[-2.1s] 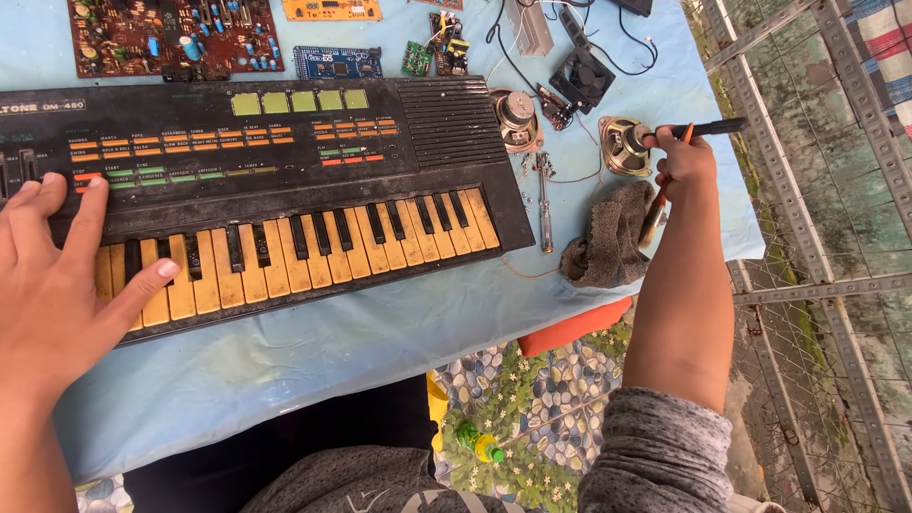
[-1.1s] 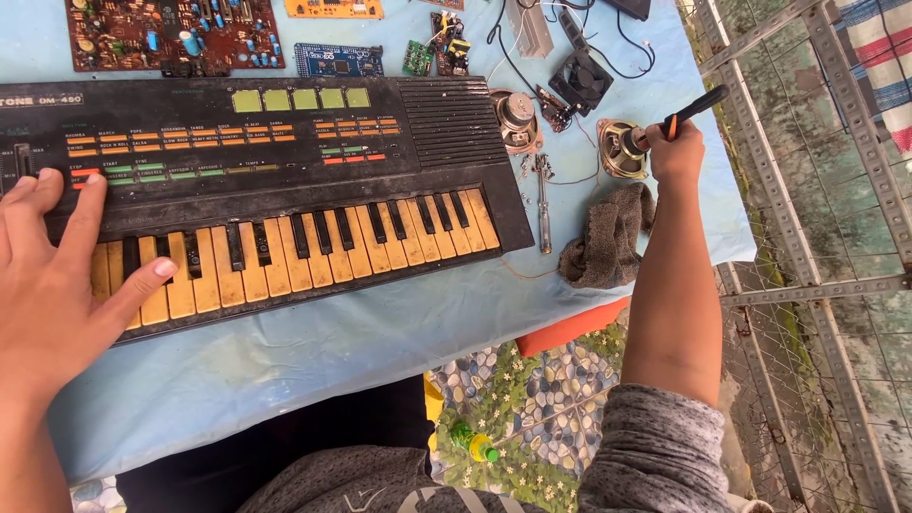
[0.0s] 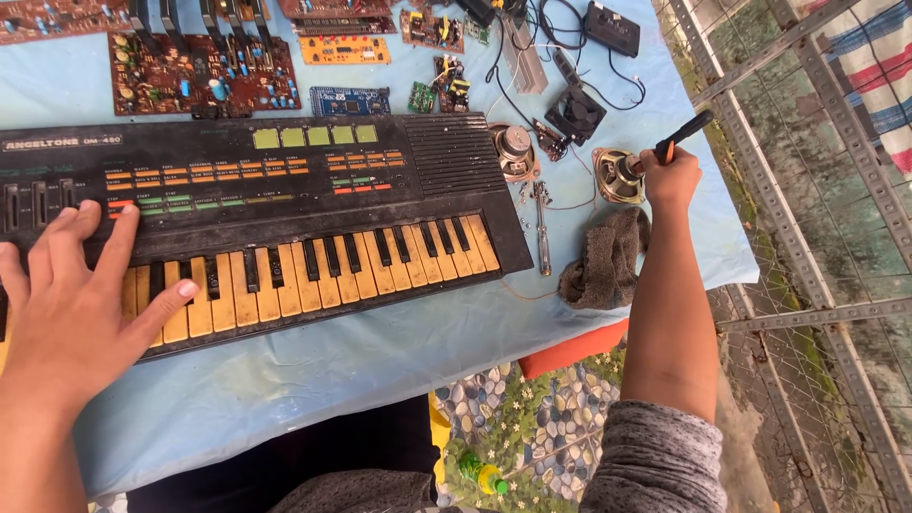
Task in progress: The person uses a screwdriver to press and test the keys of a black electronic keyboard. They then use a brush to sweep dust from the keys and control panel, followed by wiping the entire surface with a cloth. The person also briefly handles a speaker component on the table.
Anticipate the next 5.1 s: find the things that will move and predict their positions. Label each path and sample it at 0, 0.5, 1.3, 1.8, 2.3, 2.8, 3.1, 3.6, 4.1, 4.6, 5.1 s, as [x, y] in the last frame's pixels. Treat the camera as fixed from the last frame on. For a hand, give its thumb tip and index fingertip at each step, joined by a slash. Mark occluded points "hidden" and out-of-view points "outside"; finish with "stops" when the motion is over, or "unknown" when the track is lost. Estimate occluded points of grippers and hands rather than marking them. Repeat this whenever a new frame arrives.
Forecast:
orange-handled paintbrush: [668, 154] [668, 154] [674, 160] [650, 260] [699, 357] [396, 279] [460, 279] [444, 224] [446, 200] [496, 181] [310, 191]
gray-brown cloth: [604, 262] [604, 262] [604, 262] [604, 262] [710, 300] [375, 205] [351, 195] [340, 150] [355, 125] [448, 97] [202, 115]
right hand: [647, 152]/[645, 160] [647, 153]/[644, 160] [640, 151]/[653, 160] [609, 263]/[650, 251] [751, 318]/[748, 330] [383, 277]/[395, 270] [354, 262]/[348, 233] [350, 194]/[350, 172] [350, 170]/[362, 167] [409, 118]/[430, 129] [181, 173]/[195, 152]

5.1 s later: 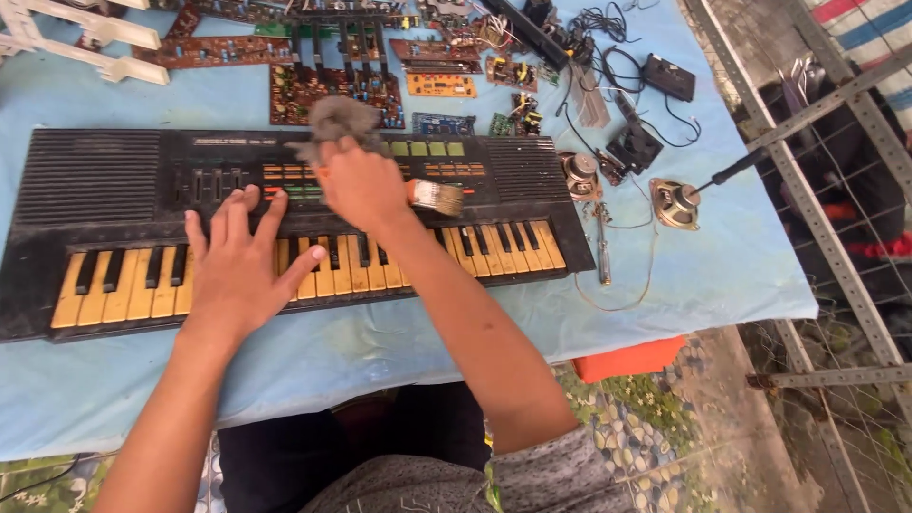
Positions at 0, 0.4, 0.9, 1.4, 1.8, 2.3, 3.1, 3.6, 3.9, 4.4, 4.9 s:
orange-handled paintbrush: [416, 192] [573, 210] [474, 220] [446, 190] [557, 213] [364, 175] [545, 196] [224, 176] [472, 165] [504, 199] [460, 132]
gray-brown cloth: [341, 128] [550, 139] [402, 146] [380, 122] [510, 135] [293, 111] [488, 127] [85, 143] [371, 117] [436, 127] [312, 173]
left hand: [320, 254]/[281, 199] [320, 252]/[278, 195] [324, 254]/[285, 196] [323, 258]/[283, 206] [318, 259]/[270, 201] [310, 254]/[266, 212] [305, 252]/[266, 214] [284, 260]/[254, 231] [294, 254]/[256, 221] [309, 257]/[266, 220] [332, 203]/[285, 137]
right hand: [326, 170]/[335, 155] [510, 154]/[521, 165] [390, 196]/[399, 193] [365, 162]/[376, 164] [483, 160]/[493, 172] [245, 159]/[278, 162] [450, 154]/[475, 162] [80, 200]/[90, 174] [369, 145]/[387, 149] [417, 166]/[434, 169] [514, 62]/[473, 82]

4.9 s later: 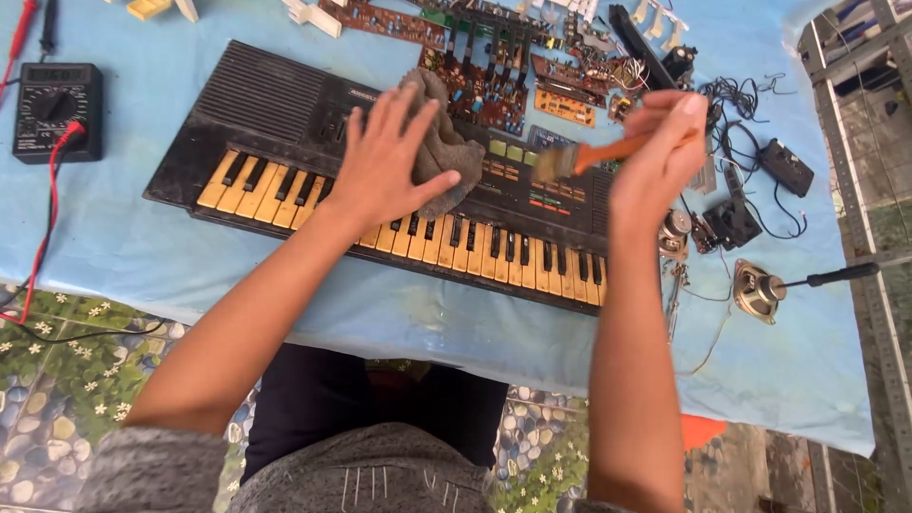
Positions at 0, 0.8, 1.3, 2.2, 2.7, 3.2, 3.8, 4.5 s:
orange-handled paintbrush: [598, 154] [654, 191] [647, 249] [647, 370] [580, 334] stops
gray-brown cloth: [443, 150] [275, 100] [273, 101] [453, 166] [443, 173] [595, 267] [524, 221] [647, 255]
left hand: [458, 179]/[438, 111] [286, 112]/[256, 93] [286, 114]/[259, 98] [446, 222]/[456, 197] [430, 210]/[437, 192] [403, 223]/[425, 169] [356, 238]/[309, 172] [353, 242]/[307, 175]
right hand: [680, 106]/[628, 114] [690, 163]/[672, 198] [694, 270]/[673, 284] [632, 405]/[659, 397] [605, 347]/[621, 333] [588, 284]/[595, 276] [549, 295]/[547, 238] [640, 317]/[628, 277]

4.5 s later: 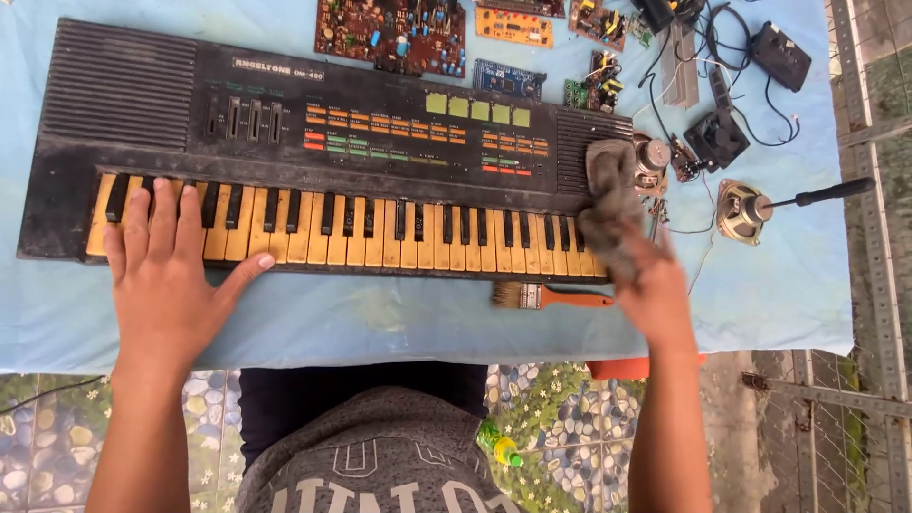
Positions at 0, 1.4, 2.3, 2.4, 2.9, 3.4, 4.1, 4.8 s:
gray-brown cloth: [613, 204] [619, 208] [631, 209] [631, 210] [627, 218] [716, 249] [630, 217] [515, 175]
right hand: [609, 273]/[593, 232] [571, 270]/[592, 234] [569, 275]/[594, 240] [566, 274]/[594, 239] [569, 269]/[593, 238] [712, 246]/[714, 247] [593, 249]/[616, 229] [495, 218]/[499, 174]

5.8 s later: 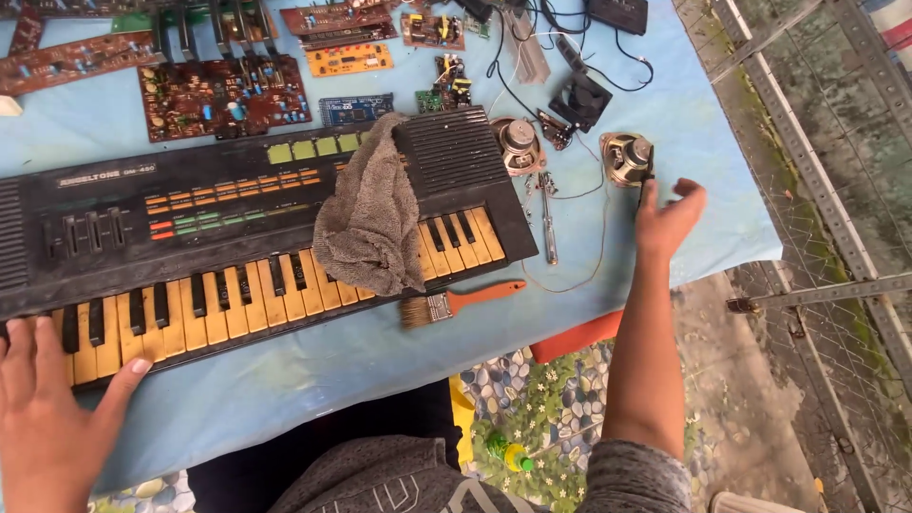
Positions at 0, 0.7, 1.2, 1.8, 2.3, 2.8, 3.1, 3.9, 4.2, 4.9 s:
black-handled screwdriver: [648, 180] [655, 182] [660, 183] [661, 186] [668, 191] [652, 200] stops
gray-brown cloth: [370, 217] [370, 217] [370, 217] [370, 217] [370, 217] [370, 217] [370, 217] [381, 192] [442, 185] [329, 213]
right hand: [652, 182]/[677, 183] [671, 183]/[665, 187] [666, 178]/[666, 188] [672, 181]/[666, 195] [666, 190]/[674, 196] [664, 194]/[661, 190] [431, 245]/[440, 202] [350, 250]/[356, 207] [408, 219]/[430, 177] [307, 286]/[296, 247]

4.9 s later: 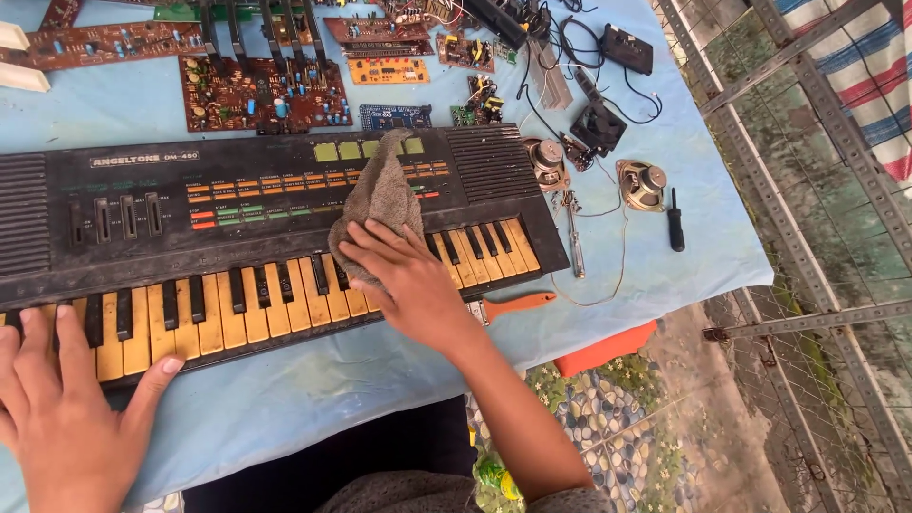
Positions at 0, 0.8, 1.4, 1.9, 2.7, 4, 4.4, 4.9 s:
gray-brown cloth: [379, 211] [500, 185] [308, 216] [280, 224] [284, 233] [290, 233] stops
right hand: [353, 283]/[343, 243] [473, 208]/[489, 180] [285, 295]/[269, 258] [242, 319]/[236, 276] [238, 362]/[228, 282] [245, 332]/[239, 282] [246, 336]/[238, 281] [248, 338]/[236, 286]

